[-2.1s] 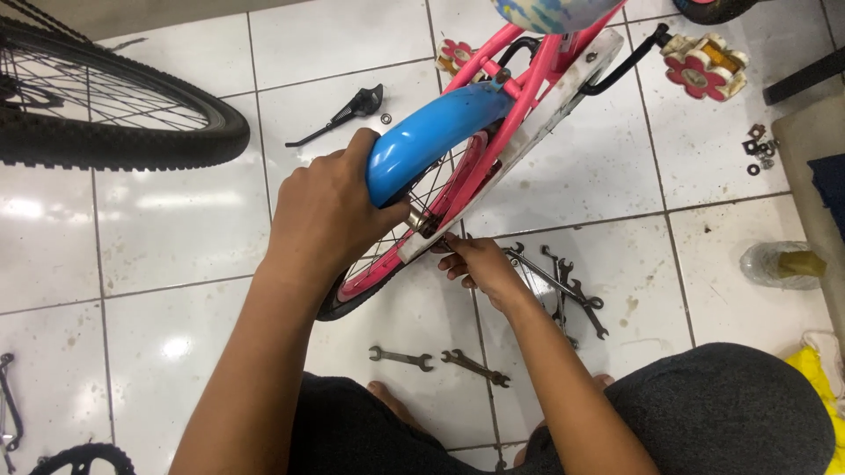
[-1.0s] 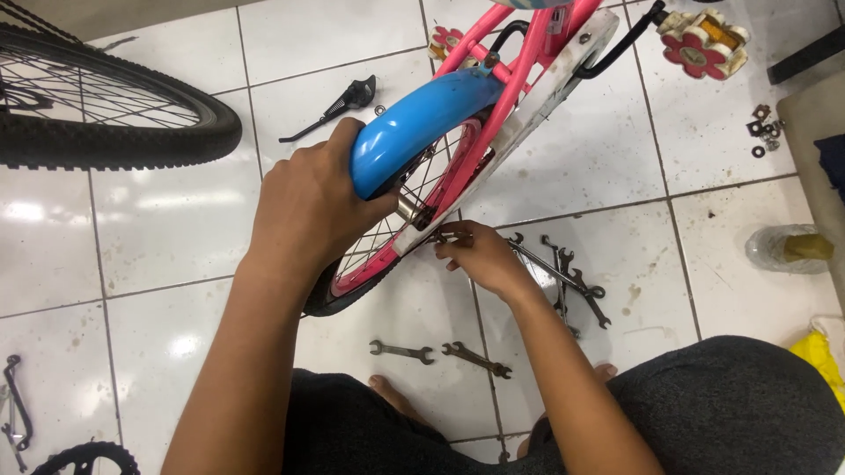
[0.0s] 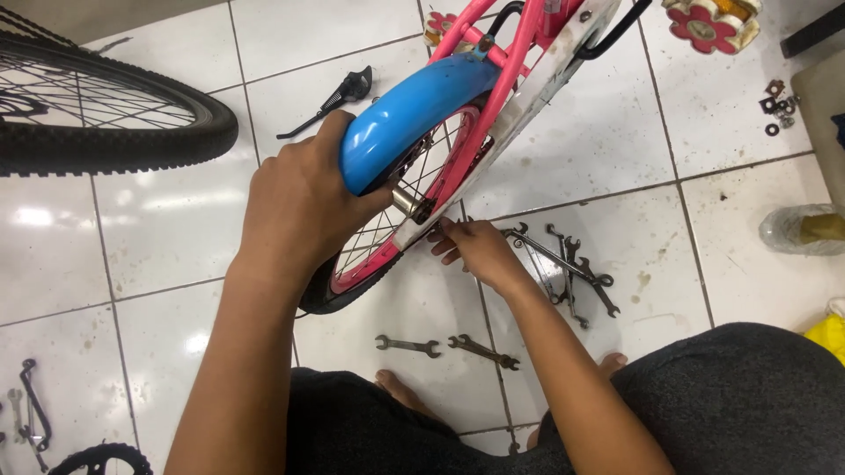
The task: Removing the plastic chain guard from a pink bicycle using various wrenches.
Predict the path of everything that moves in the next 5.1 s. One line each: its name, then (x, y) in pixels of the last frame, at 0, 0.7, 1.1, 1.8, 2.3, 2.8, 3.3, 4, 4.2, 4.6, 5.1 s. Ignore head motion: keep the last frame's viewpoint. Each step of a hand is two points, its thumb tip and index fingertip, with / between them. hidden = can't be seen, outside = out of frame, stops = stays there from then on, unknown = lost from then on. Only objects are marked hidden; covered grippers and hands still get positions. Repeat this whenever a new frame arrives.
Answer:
right hand: (445, 223)/(434, 248) (444, 220)/(438, 245) (446, 223)/(443, 239) (447, 225)/(440, 232) (436, 248)/(441, 238) (438, 232)/(437, 251) (445, 224)/(434, 247) (441, 225)/(432, 249) (437, 243)/(443, 236) (443, 221)/(440, 244) (468, 214)/(457, 206)

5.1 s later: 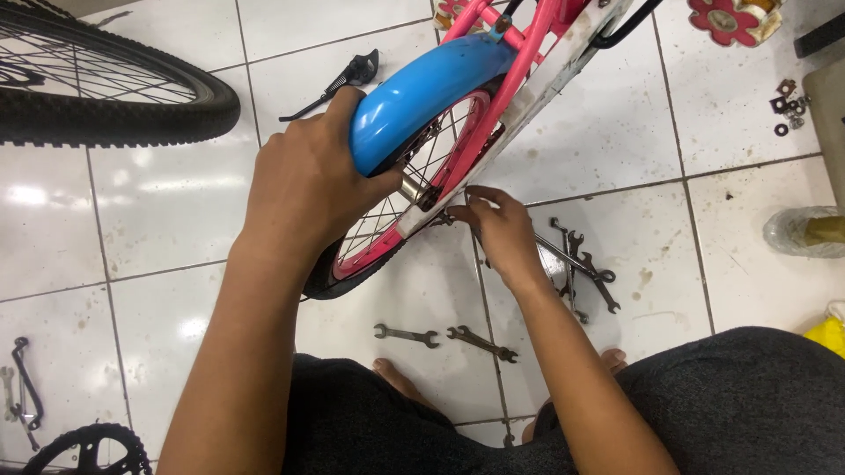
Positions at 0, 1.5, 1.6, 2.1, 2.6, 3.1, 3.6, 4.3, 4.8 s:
right hand: (479, 204)/(467, 195) (480, 193)/(470, 189) (474, 201)/(476, 192) (467, 199)/(474, 190) (485, 190)/(479, 180) (473, 199)/(456, 208) (480, 197)/(466, 194) (475, 193)/(461, 200) (472, 206)/(469, 190)

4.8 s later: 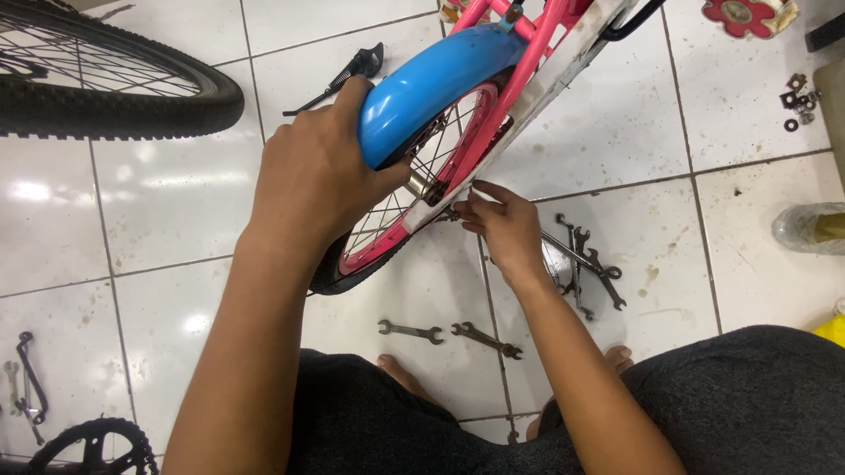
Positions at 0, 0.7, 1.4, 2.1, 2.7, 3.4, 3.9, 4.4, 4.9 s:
right hand: (477, 202)/(473, 186) (476, 208)/(458, 204) (487, 188)/(469, 191) (479, 190)/(460, 198) (488, 189)/(465, 194) (455, 223)/(465, 195) (449, 232)/(460, 200) (456, 219)/(451, 217) (448, 230)/(454, 218)

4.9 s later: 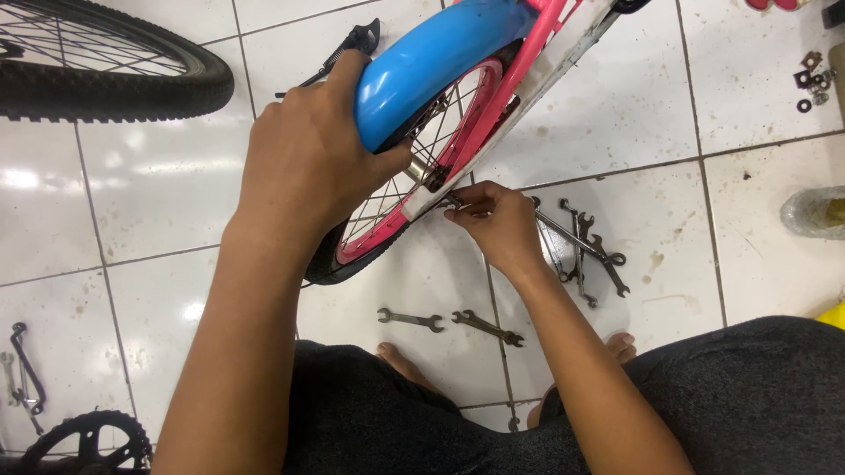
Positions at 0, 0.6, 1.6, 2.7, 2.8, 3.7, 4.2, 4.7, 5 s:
small steel axle nut: (456, 203) (454, 202) (455, 201) (460, 205) (460, 203) (487, 214) (503, 221) stops
right hand: (451, 218)/(458, 205) (464, 209)/(462, 185) (468, 199)/(481, 180) (470, 201)/(458, 189) (469, 199)/(461, 185) (470, 211)/(438, 212) (440, 210)/(421, 225) (420, 221)/(413, 239) (423, 222)/(411, 237)

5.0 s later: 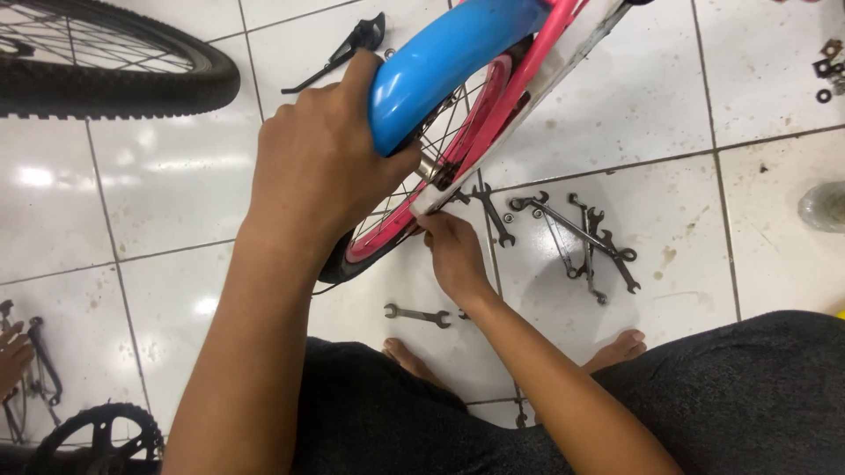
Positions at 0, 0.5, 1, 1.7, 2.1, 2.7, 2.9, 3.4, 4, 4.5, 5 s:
pink children's bicycle with blue fender: (498, 53) (498, 52) (495, 50) (492, 53) (496, 56) (497, 61) (498, 61) (499, 61) (500, 64) stops
small metal washer: hidden hidden hidden hidden hidden (474, 230) (483, 234) (518, 229) hidden hidden (520, 226)
left hand: (404, 140)/(369, 71) (404, 137)/(363, 77) (404, 134)/(362, 80) (405, 133)/(356, 83) (403, 142)/(362, 83) (414, 138)/(370, 78) (413, 140)/(368, 72) (410, 133)/(365, 57) (415, 127)/(370, 62) (413, 133)/(367, 64) (413, 134)/(374, 53)
right hand: (427, 219)/(416, 235) (434, 220)/(424, 231) (432, 213)/(426, 236) (452, 214)/(434, 232) (430, 231)/(415, 244) (457, 226)/(458, 227) (473, 232)/(472, 233) (527, 232)/(531, 216) (538, 238)/(531, 213) (509, 233)/(519, 215) (519, 232)/(529, 218)

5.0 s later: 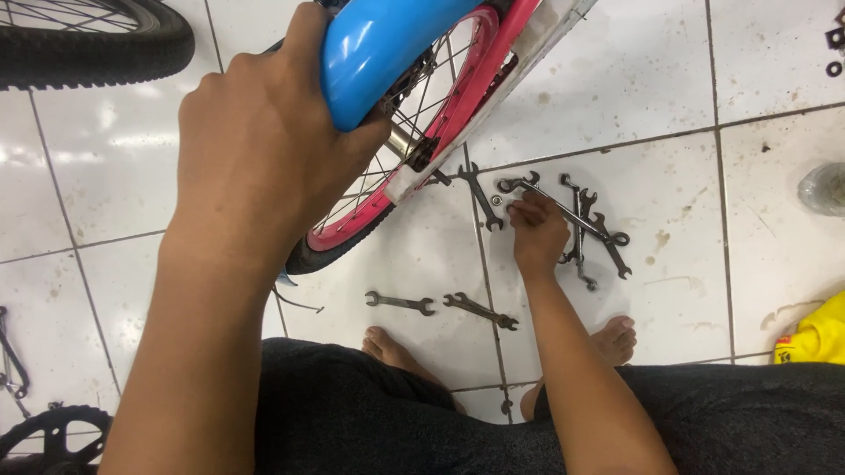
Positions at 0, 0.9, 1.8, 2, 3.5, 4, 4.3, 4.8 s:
pink children's bicycle with blue fender: (475, 21) (461, 34) (470, 20) outside (341, 74) (401, 28) (455, 6) outside
small steel axle nut: (496, 201) (513, 205) (517, 208) (530, 198) (715, 103) (725, 93) (717, 97) (717, 97)
small metal washer: (512, 207) (527, 193) (521, 204) (530, 196) (712, 106) (725, 95) (717, 98) (717, 98)
left hand: (377, 103)/outside (373, 101)/outside (377, 94)/outside (375, 102)/(316, 13) (598, 386)/(584, 367) (478, 302)/(483, 273) (326, 122)/(277, 16) (374, 123)/(302, 38)
right hand: (512, 214)/(523, 199) (507, 210)/(517, 205) (506, 213)/(520, 202) (523, 199)/(537, 188) (702, 117)/(717, 101) (716, 106)/(735, 86) (667, 124)/(685, 101) (466, 143)/(472, 138)

